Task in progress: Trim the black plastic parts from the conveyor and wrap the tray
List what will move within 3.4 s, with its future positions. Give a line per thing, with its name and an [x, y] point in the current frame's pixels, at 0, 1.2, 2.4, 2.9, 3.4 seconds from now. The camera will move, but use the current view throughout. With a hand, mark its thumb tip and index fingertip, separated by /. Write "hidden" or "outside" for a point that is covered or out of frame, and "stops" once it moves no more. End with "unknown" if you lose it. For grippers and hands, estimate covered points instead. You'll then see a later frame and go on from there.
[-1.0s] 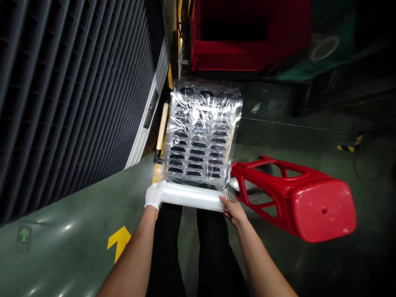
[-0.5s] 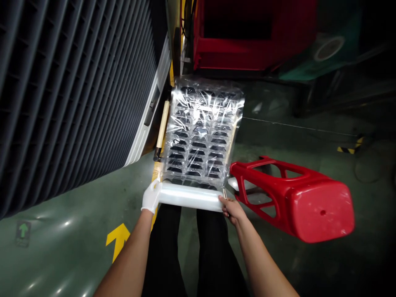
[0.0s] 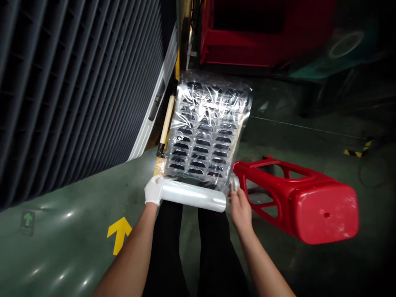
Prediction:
roll of clear stretch film: [193, 196] [194, 196] [181, 200] [238, 202] hidden
slim metal utility knife: hidden [170, 179] [255, 205] [303, 252] hidden
left hand: [163, 178]/[161, 177] [163, 178]/[160, 178] [155, 182]/[152, 182] unknown

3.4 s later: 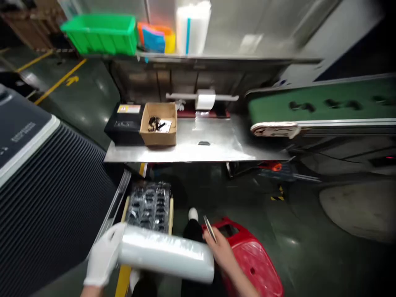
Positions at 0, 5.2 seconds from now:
roll of clear stretch film: [166, 253] [92, 184]
left hand: [118, 231]/[125, 231] [219, 273]/[213, 272]
right hand: [206, 235]/[204, 240] [223, 214]/[217, 207]

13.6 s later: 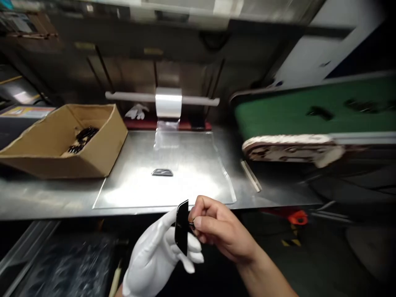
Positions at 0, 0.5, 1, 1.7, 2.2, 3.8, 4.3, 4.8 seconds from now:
black plastic part with sprue: [182, 227] [179, 238] [182, 231] [179, 277] [167, 269] [182, 245] [113, 267] outside
left hand: [162, 220]/[187, 212] [171, 233]/[189, 218] [175, 226]/[192, 213] [161, 265]/[183, 238] [133, 235]/[142, 238] [178, 250]/[186, 230] unknown
right hand: [190, 221]/[195, 220] [187, 235]/[193, 235] [190, 225]/[188, 231] [186, 260]/[192, 269] [176, 255]/[181, 264] [186, 241]/[191, 243] unknown

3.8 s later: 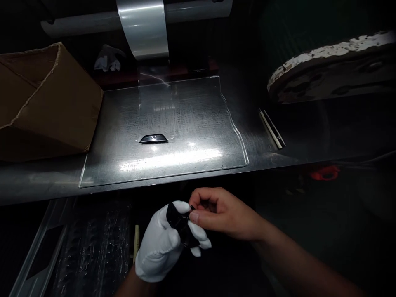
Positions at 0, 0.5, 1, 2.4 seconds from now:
black plastic part with sprue: [180, 224] [93, 258] outside hidden

